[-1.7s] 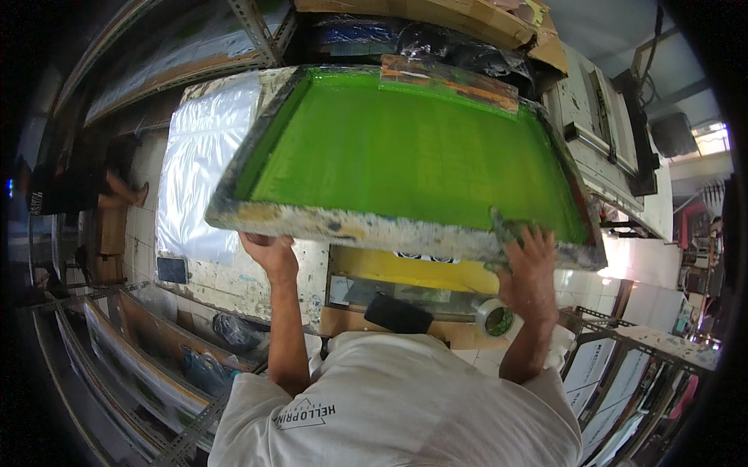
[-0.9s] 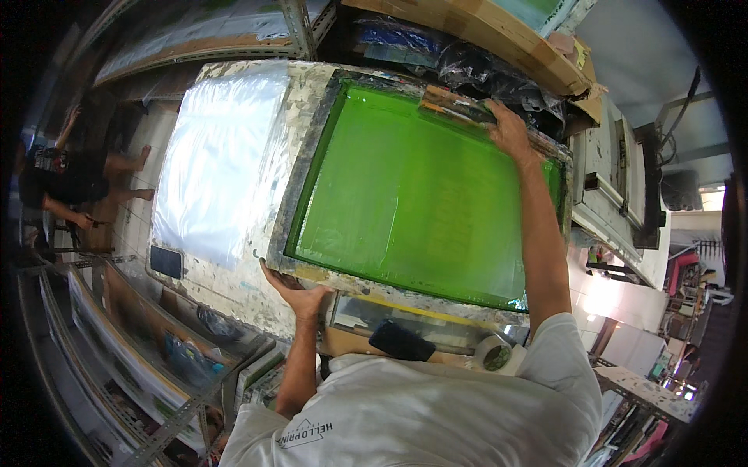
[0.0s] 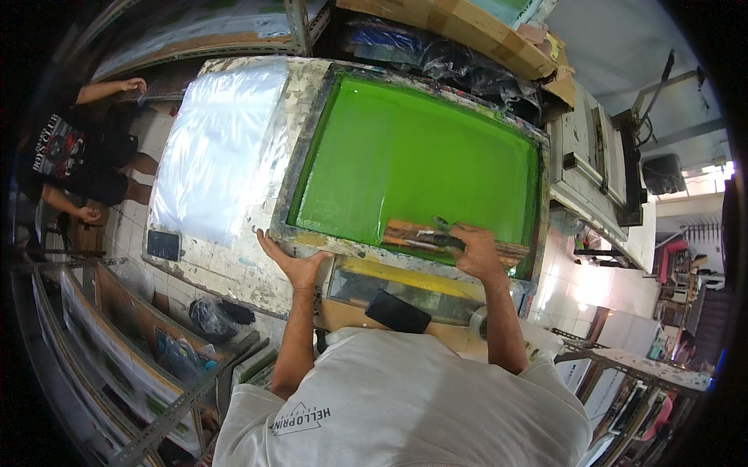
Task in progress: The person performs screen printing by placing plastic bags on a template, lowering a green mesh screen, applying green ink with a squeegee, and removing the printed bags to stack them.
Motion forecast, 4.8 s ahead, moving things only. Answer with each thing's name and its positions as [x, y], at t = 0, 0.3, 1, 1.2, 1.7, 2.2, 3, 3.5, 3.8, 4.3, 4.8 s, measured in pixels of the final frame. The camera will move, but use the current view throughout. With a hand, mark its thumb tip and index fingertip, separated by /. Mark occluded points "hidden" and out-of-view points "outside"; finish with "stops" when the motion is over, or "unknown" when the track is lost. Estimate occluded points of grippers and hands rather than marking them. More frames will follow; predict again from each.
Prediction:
green mesh printing screen with wooden frame: [418, 175] [414, 173] [415, 178] [416, 177] [449, 132] [452, 107] [421, 99] [417, 97] [418, 97] [423, 100] [469, 113]
wooden squeegee: [456, 242] [449, 217] [460, 106] [483, 91] stops
clear plastic bag: hidden hidden hidden hidden [448, 208] [442, 195] [269, 171] [125, 156] [125, 156] hidden hidden
clear plastic bag: hidden hidden hidden hidden hidden hidden hidden [218, 157] [219, 154] [342, 182] [415, 189]
left hand: [328, 250]/[263, 232] [326, 253]/[264, 234] [321, 255]/[266, 238] [318, 252]/[260, 238] [308, 177]/[236, 158] [357, 218]/[351, 213] [188, 208]/[186, 209] [233, 223]/[227, 219] [224, 199]/[222, 199] [344, 221]/[340, 194] [447, 215]/[450, 179]
right hand: [457, 255]/[450, 231] [443, 237]/[446, 207] [457, 121]/[458, 95] [462, 127]/[469, 92] [538, 220]/[541, 188] [559, 188]/[569, 148] [561, 192]/[568, 150] [564, 186]/[572, 148] [565, 186]/[574, 148] [562, 191]/[571, 150] [559, 186]/[569, 146]

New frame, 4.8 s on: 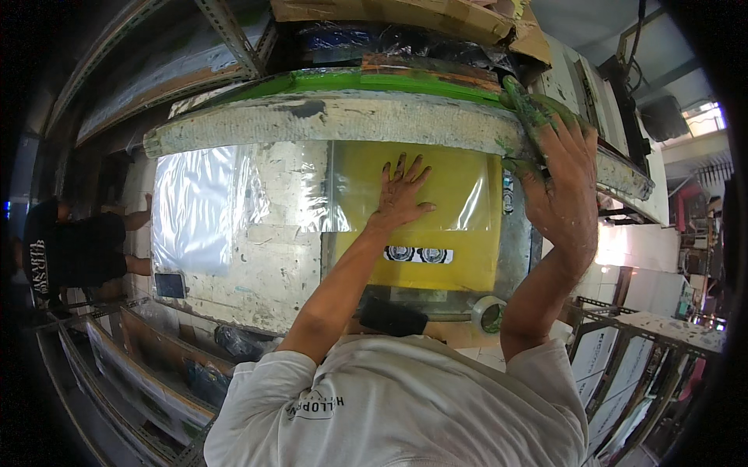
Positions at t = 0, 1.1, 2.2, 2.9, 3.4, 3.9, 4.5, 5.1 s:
green mesh printing screen with wooden frame: [397, 105] [395, 110] [389, 162] [377, 173] [382, 175] [386, 173] [381, 171] [388, 172]
wooden squeegee: [432, 69] [432, 69] [432, 69] [417, 89] [411, 162] [413, 245] [418, 122] [421, 71]
clear plastic bag: [395, 187] [412, 197] hidden hidden hidden hidden hidden hidden
left hand: [431, 208]/[428, 170] [428, 230]/[426, 185] [273, 241]/[238, 217] [305, 271]/[253, 254] [306, 269]/[253, 253] [309, 266]/[249, 252] [305, 270]/[253, 255] [295, 268]/[242, 258]
right hand: [526, 164]/[529, 113] [526, 162]/[529, 111] [482, 265]/[482, 228] [433, 96]/[423, 71] [434, 168]/[423, 156] [438, 248]/[427, 225] [430, 140]/[427, 108] [434, 147]/[435, 101]

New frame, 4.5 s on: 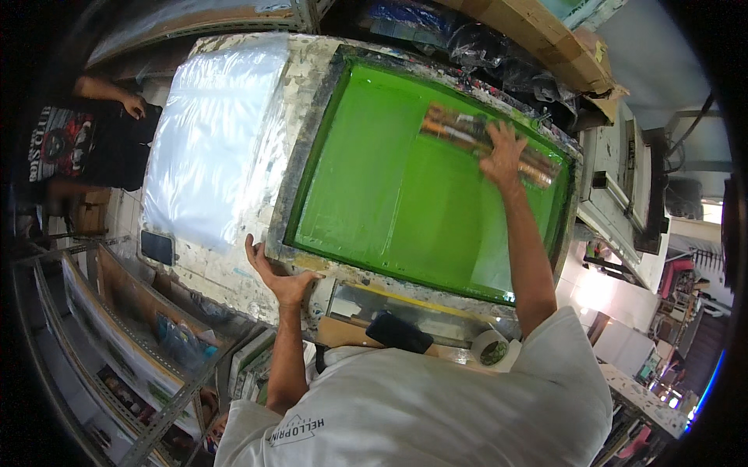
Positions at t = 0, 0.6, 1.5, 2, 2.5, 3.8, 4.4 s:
green mesh printing screen with wooden frame: [430, 181] [437, 183] [518, 159] [484, 127] [449, 112] [499, 140] [526, 158]
wooden squeegee: [489, 145] [542, 115] stops
clear plastic bag: hidden hidden [456, 209] [384, 196] [213, 196] hidden hidden
clear plastic bag: hidden hidden hidden hidden hidden [408, 188] [449, 207]
left hand: [321, 269]/[263, 240] [312, 267]/[250, 241] [363, 234]/[359, 229] [259, 204]/[257, 205] [159, 250]/[151, 254] [406, 230]/[411, 189] [444, 249]/[456, 213]
right hand: [481, 157]/[488, 123] [496, 177]/[515, 130] [602, 259]/[630, 215] [608, 250]/[638, 207] stops

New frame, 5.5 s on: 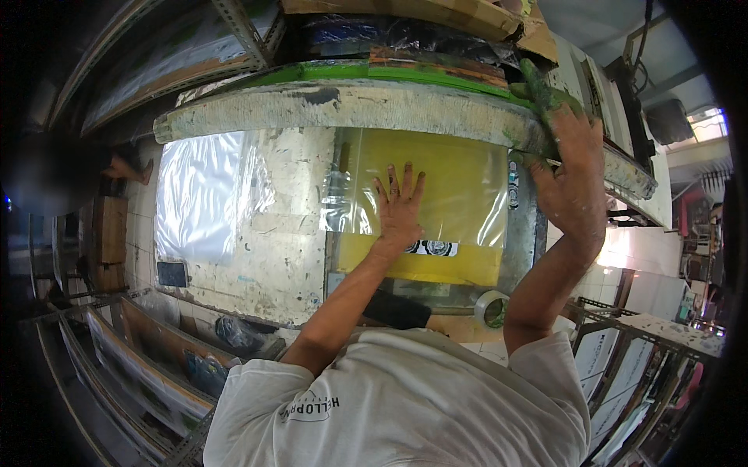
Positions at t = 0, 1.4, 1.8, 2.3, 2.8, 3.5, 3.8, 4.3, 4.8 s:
green mesh printing screen with wooden frame: [403, 96] [388, 161] [392, 160] [393, 163] [388, 158] [395, 141] [401, 89] [419, 67] [391, 61]
wooden squeegee: [438, 63] [439, 107] [431, 234] [428, 213] [434, 95] [432, 62] [432, 62] hidden hidden
clear plastic bag: [415, 187] hidden hidden hidden hidden hidden [418, 181] [425, 165] [262, 174]
left hand: [422, 226]/[420, 174] [308, 257]/[261, 239] [307, 254]/[261, 237] [310, 257]/[249, 239] [304, 259]/[252, 241] [256, 216]/[205, 209] [326, 210]/[302, 201] [325, 192]/[325, 193] [194, 227]/[193, 228]
right hand: [533, 159]/[541, 103] [443, 118]/[432, 101] [446, 242]/[437, 227] [434, 230]/[433, 199] [438, 110]/[434, 81] [492, 241]/[482, 206] [542, 154]/[539, 106] [551, 119]/[549, 73] [558, 122]/[560, 78]

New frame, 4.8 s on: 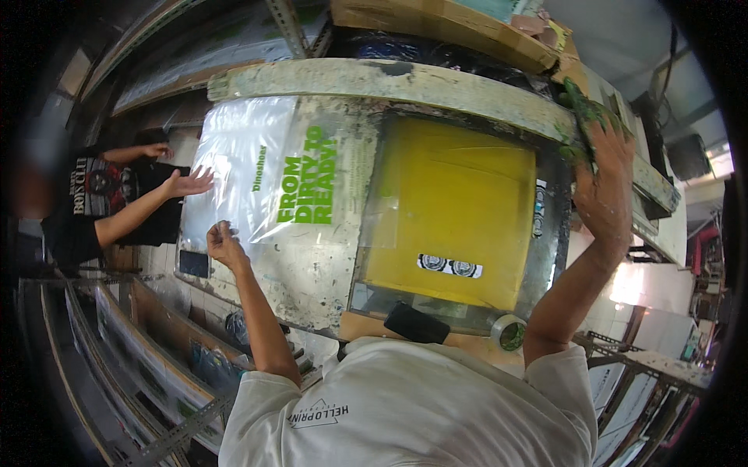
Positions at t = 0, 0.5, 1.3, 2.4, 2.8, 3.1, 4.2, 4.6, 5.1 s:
green mesh printing screen with wooden frame: [438, 89] [427, 83] [428, 84] [465, 102] [476, 103] [472, 104] [464, 103] [443, 164] [431, 185]
clear plastic bag: [298, 181] [183, 193] hidden hidden hidden hidden hidden hidden hidden
clear plastic bag: hidden [247, 171] [239, 177] [412, 190] [452, 194] [451, 195] [450, 195] hidden hidden
left hand: [223, 224]/[222, 226] [248, 238]/[238, 234] [257, 214]/[255, 213] [443, 226]/[447, 196] [485, 239]/[488, 210] [486, 243]/[489, 214] [446, 241]/[457, 196] [294, 226]/[261, 204] [311, 260]/[285, 247]
right hand: [582, 156]/[586, 116] [585, 153]/[589, 116] [583, 156]/[586, 116] [574, 158]/[578, 117] [574, 158]/[576, 114] [571, 157]/[576, 114] [574, 161]/[576, 118] [519, 267]/[522, 236] [482, 133]/[483, 106]

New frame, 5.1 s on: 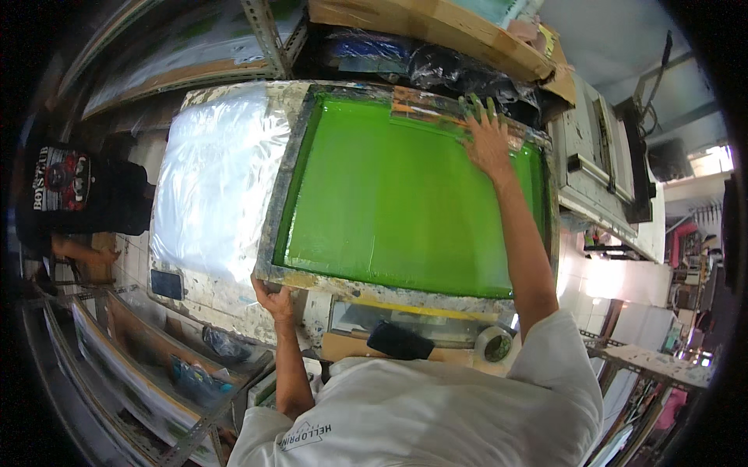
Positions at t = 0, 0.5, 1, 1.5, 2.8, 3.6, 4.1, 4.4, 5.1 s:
green mesh printing screen with wooden frame: [411, 196] [408, 199] [410, 195] [412, 195] [429, 192] [478, 123] [530, 183] [487, 185] [436, 120]
wooden squeegee: [458, 118] [469, 127] [457, 277] [452, 254] [473, 114] [473, 114] [473, 114] [473, 114] hidden
clear plastic bag: hidden hidden hidden hidden hidden [433, 201] [304, 185] [295, 189] [295, 189]
left hand: [287, 278]/[259, 265] [293, 278]/[262, 264] [294, 278]/[262, 263] [298, 281]/[268, 263] [250, 257]/[214, 248] [333, 227]/[332, 228] [204, 214]/[189, 204] [199, 208]/[215, 177] [182, 197]/[204, 188]
right hand: [467, 142]/[469, 114] [467, 133]/[457, 111] [461, 282]/[453, 264] [447, 268]/[446, 237] [494, 295]/[494, 260] [583, 190]/[597, 141] [548, 222]/[564, 183] [513, 263]/[526, 237] [391, 356]/[401, 346]

